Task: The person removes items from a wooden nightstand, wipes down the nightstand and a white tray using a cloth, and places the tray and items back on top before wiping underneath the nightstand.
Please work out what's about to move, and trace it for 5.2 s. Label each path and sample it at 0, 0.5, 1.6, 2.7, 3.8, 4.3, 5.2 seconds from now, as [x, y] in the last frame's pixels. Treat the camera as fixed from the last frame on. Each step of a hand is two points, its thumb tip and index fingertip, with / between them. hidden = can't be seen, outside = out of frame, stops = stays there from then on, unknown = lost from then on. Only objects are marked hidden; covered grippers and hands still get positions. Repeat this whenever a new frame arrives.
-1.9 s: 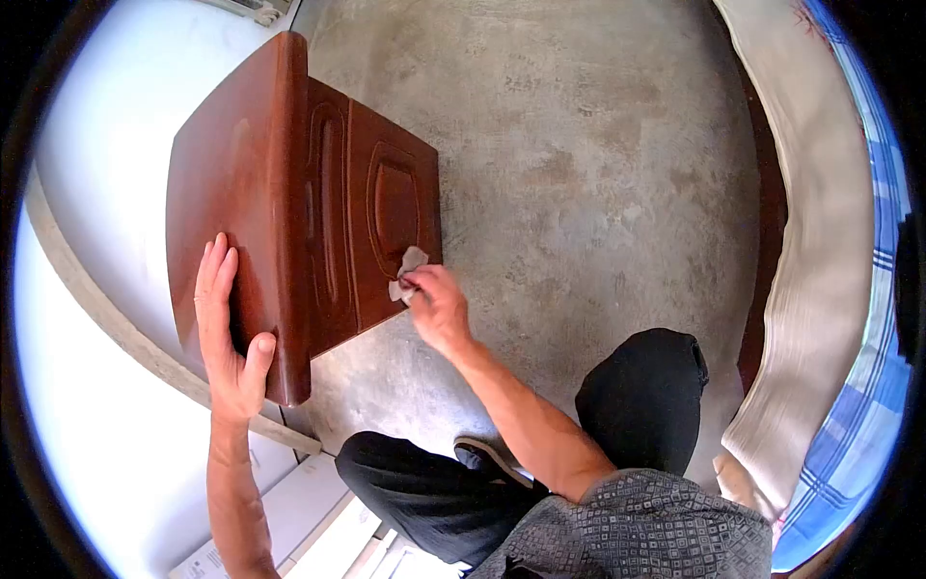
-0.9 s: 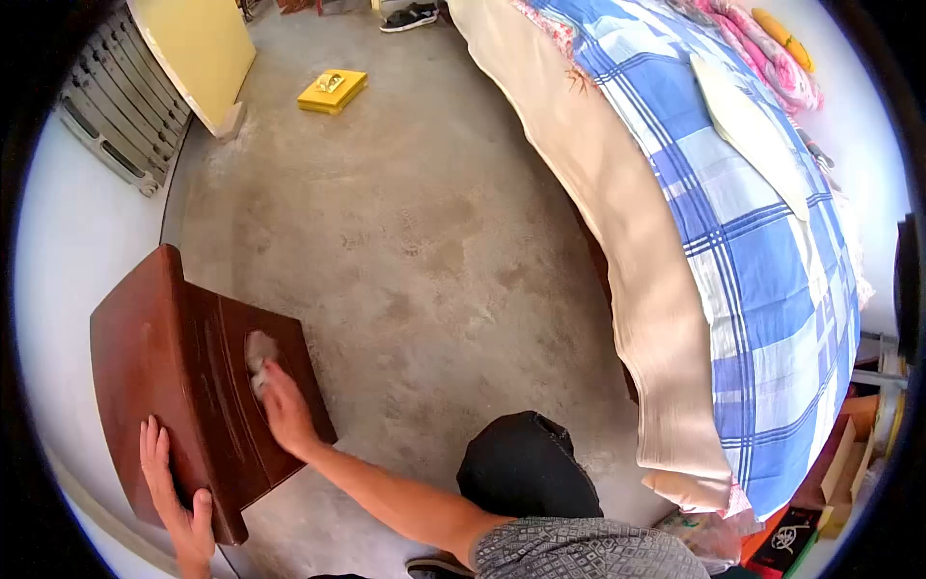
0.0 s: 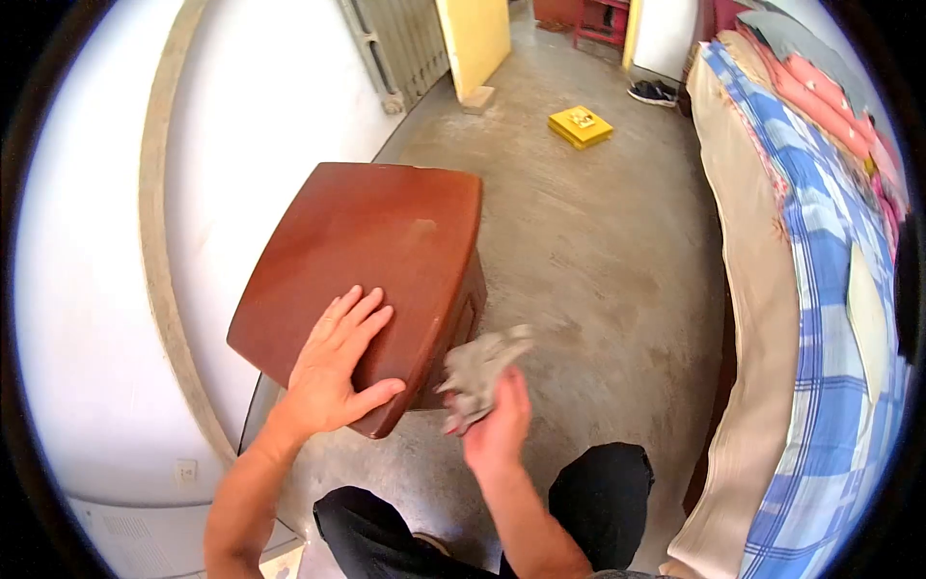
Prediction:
grey-brown cleaning cloth: [480, 372] [397, 248] [879, 306] [843, 291] [860, 274] [872, 364] [857, 305]
left hand: [399, 386]/[385, 311] [371, 360]/[352, 298] [838, 314]/[819, 296] [832, 285]/[836, 312] [845, 274]/[839, 309] [849, 282]/[842, 304] [840, 259]/[842, 301]
right hand: [502, 370]/[488, 351] [397, 274]/[400, 233] [876, 313]/[880, 302] [850, 319]/[846, 297] [864, 295]/[862, 279] [872, 386]/[876, 369] [864, 335]/[861, 310]

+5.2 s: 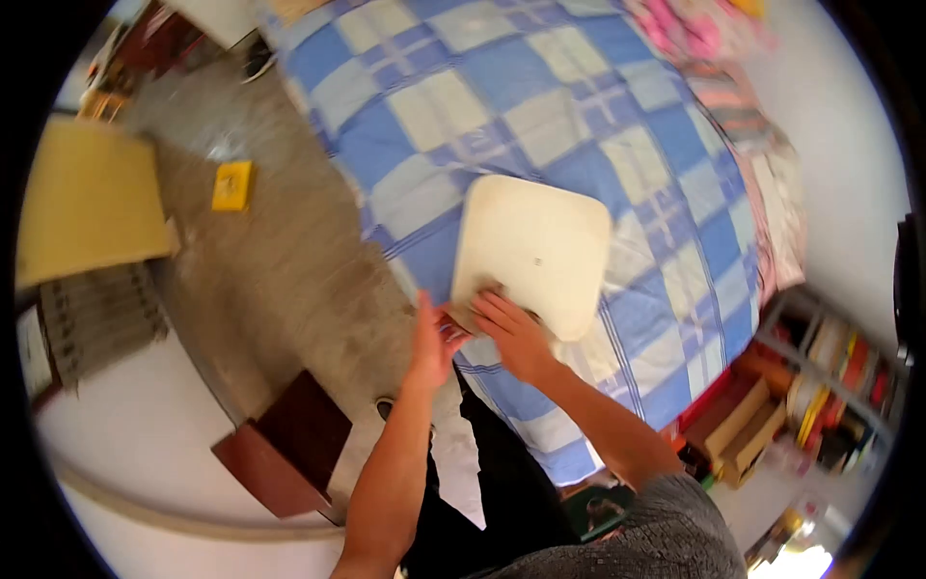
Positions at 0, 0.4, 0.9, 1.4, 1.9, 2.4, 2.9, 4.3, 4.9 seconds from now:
grey-brown cleaning cloth: [477, 308] [609, 344] [545, 424] [322, 490] [309, 491] [246, 443] [246, 424] [290, 411] outside
white square tray: [534, 259] [548, 261] [432, 355] [279, 484] [275, 477] [267, 476] [326, 478] stops
left hand: [423, 293]/[460, 303] [500, 322]/[489, 309] [373, 449]/[368, 428] [291, 527]/[291, 518] [278, 513]/[276, 506] [281, 509]/[268, 516] [299, 502]/[320, 500] [413, 574]/[432, 571] outside
right hand: [497, 336]/[480, 319] [623, 296]/[611, 289] [518, 393]/[512, 373] [300, 490]/[303, 480] [294, 490]/[299, 483] [242, 446]/[248, 438] [239, 432]/[244, 415] [280, 424]/[286, 407] outside

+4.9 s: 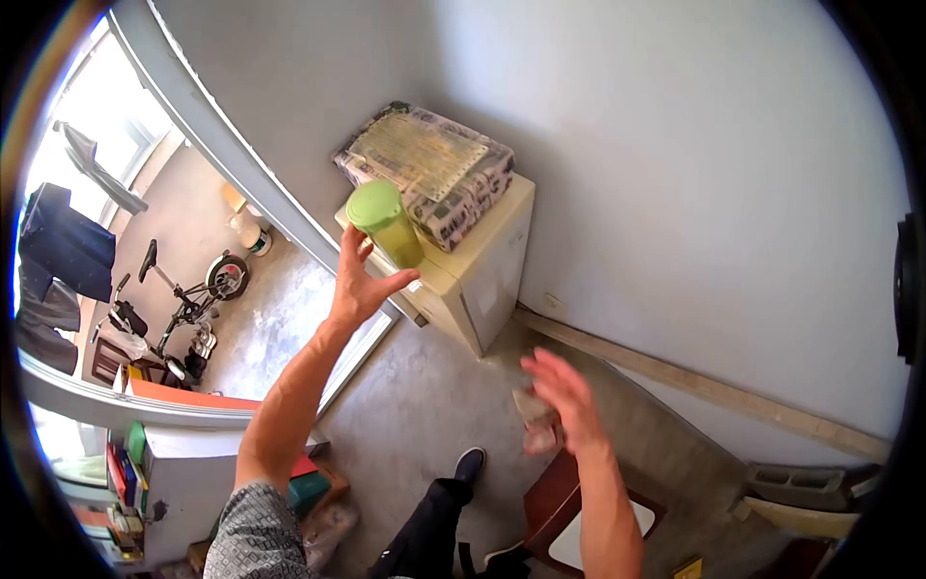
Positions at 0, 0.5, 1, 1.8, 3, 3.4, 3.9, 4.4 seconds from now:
grey-brown cleaning cloth: [538, 420] [480, 263] [478, 262] [583, 568] [666, 566] [618, 528] [598, 547] outside
green plastic bottle: [386, 224] [335, 186] [328, 174] [485, 488] [571, 545] [581, 535] [585, 530] [606, 535]
newsprint-patterned box: [427, 166] [426, 168] [423, 166] [573, 476] [644, 544] [644, 544] [629, 537] [615, 530]
left hand: [414, 273]/[365, 213] [339, 197]/[341, 179] [322, 183]/[333, 166] [478, 522]/[479, 459] [563, 561]/[567, 533] [577, 544]/[573, 529] [581, 539]/[580, 524] [593, 553]/[605, 530]
right hand: [544, 382]/[539, 353] [470, 193]/[467, 224] [468, 204]/[464, 224] [600, 532]/[596, 520] [687, 558]/[679, 551] [604, 540]/[610, 531] [592, 555]/[601, 547] outside/[617, 577]

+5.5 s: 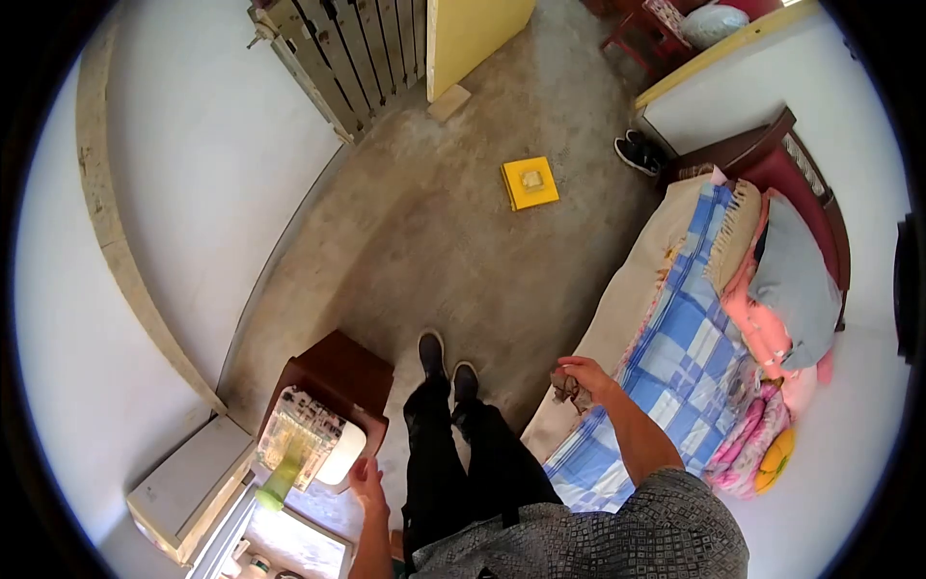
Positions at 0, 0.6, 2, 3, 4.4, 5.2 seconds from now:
grey-brown cleaning cloth: [569, 388] [588, 261] [558, 242] [470, 360] [330, 456] [328, 446]
green plastic bottle: [281, 479] [281, 479] [281, 479] [281, 479] [279, 522] [284, 534]
yellow case with gold handle: [530, 182] [530, 182] [518, 217] [391, 378] [289, 462] [282, 464]
left hand: [370, 460]/[360, 459] [464, 230]/[448, 228] [490, 244]/[480, 229] [313, 465]/[316, 484] [284, 511]/[267, 516] [282, 522]/[276, 532]
right hand: [564, 369]/[555, 362] [576, 245]/[579, 242] [546, 227]/[544, 224] [440, 359]/[420, 343] [305, 448]/[315, 439] [296, 438]/[311, 434]

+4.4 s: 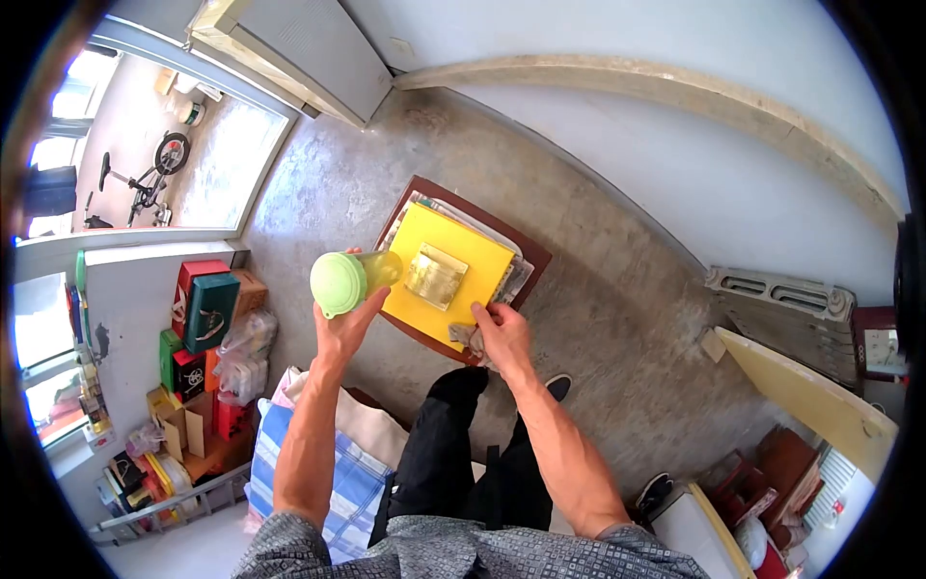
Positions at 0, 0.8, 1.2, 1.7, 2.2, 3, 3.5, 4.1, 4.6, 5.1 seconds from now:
grey-brown cleaning cloth: [467, 340] [489, 345] [510, 360] [503, 351] [510, 359] [515, 369] [517, 380] [352, 213] [399, 174] [544, 353]
green plastic bottle: [356, 279] [312, 259] [321, 238] [351, 258] [390, 212] [392, 214] [397, 217] [387, 214] [394, 215] [348, 198]
newsprint-patterned box: [470, 266] [470, 266] [470, 266] [455, 268] [475, 303] stops
left hand: [383, 293]/[358, 253] [337, 262]/[308, 241] [343, 244]/[318, 219] [377, 269]/[350, 223] [415, 234]/[406, 211] [418, 241]/[400, 206] [421, 237]/[387, 182] [414, 232]/[392, 187] [417, 230]/[395, 189] [377, 206]/[354, 178]
right hand: [476, 308]/[479, 310] [491, 300]/[488, 309] [510, 318]/[511, 321] [505, 309]/[508, 312] [518, 328]/[517, 329] [521, 337]/[519, 339] [529, 347]/[512, 352] [358, 233]/[351, 192] [386, 156]/[396, 144] [555, 327]/[549, 322]

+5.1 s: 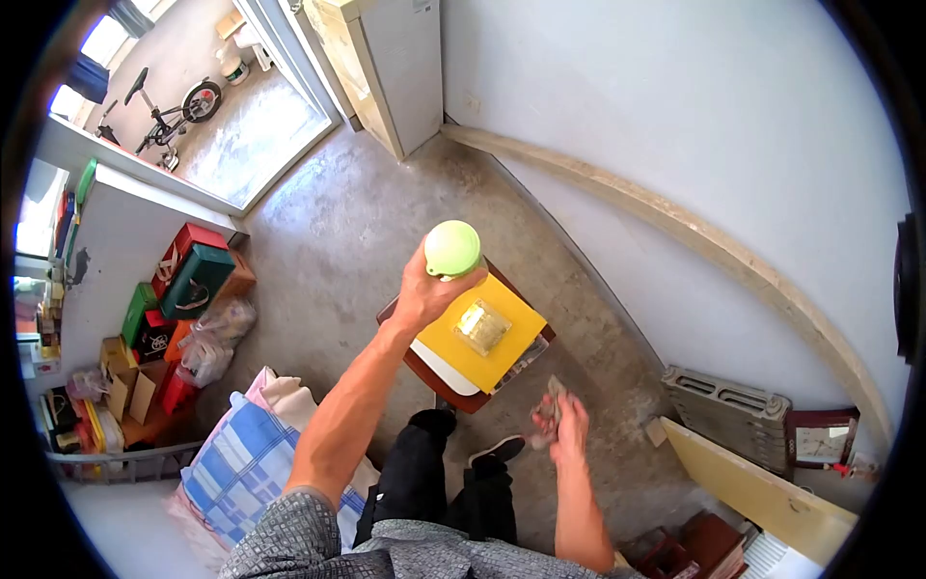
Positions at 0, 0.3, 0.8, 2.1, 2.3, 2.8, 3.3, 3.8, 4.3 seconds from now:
grey-brown cleaning cloth: [548, 413] [559, 438] [610, 479] [520, 539] [503, 535] [493, 528] [466, 499] [476, 477] [479, 476]
green plastic bottle: [453, 256] [476, 292] [538, 407] [501, 490] [471, 500] [453, 496] [441, 461] [467, 441] [474, 442]
left hand: [479, 274]/[461, 241] [494, 289]/[490, 262] [527, 348]/[564, 359] [493, 470]/[500, 457] [459, 489]/[457, 472] [452, 492]/[439, 481] [434, 461]/[425, 447] [406, 348]/[409, 341] [390, 330]/[398, 328]
right hand: [563, 394]/[555, 389] [586, 425]/[575, 409] [649, 445]/[619, 442] [510, 524]/[507, 499] [492, 528]/[497, 492] [466, 526]/[473, 498] [442, 488]/[456, 473] [460, 468]/[464, 455] [465, 469]/[469, 459]

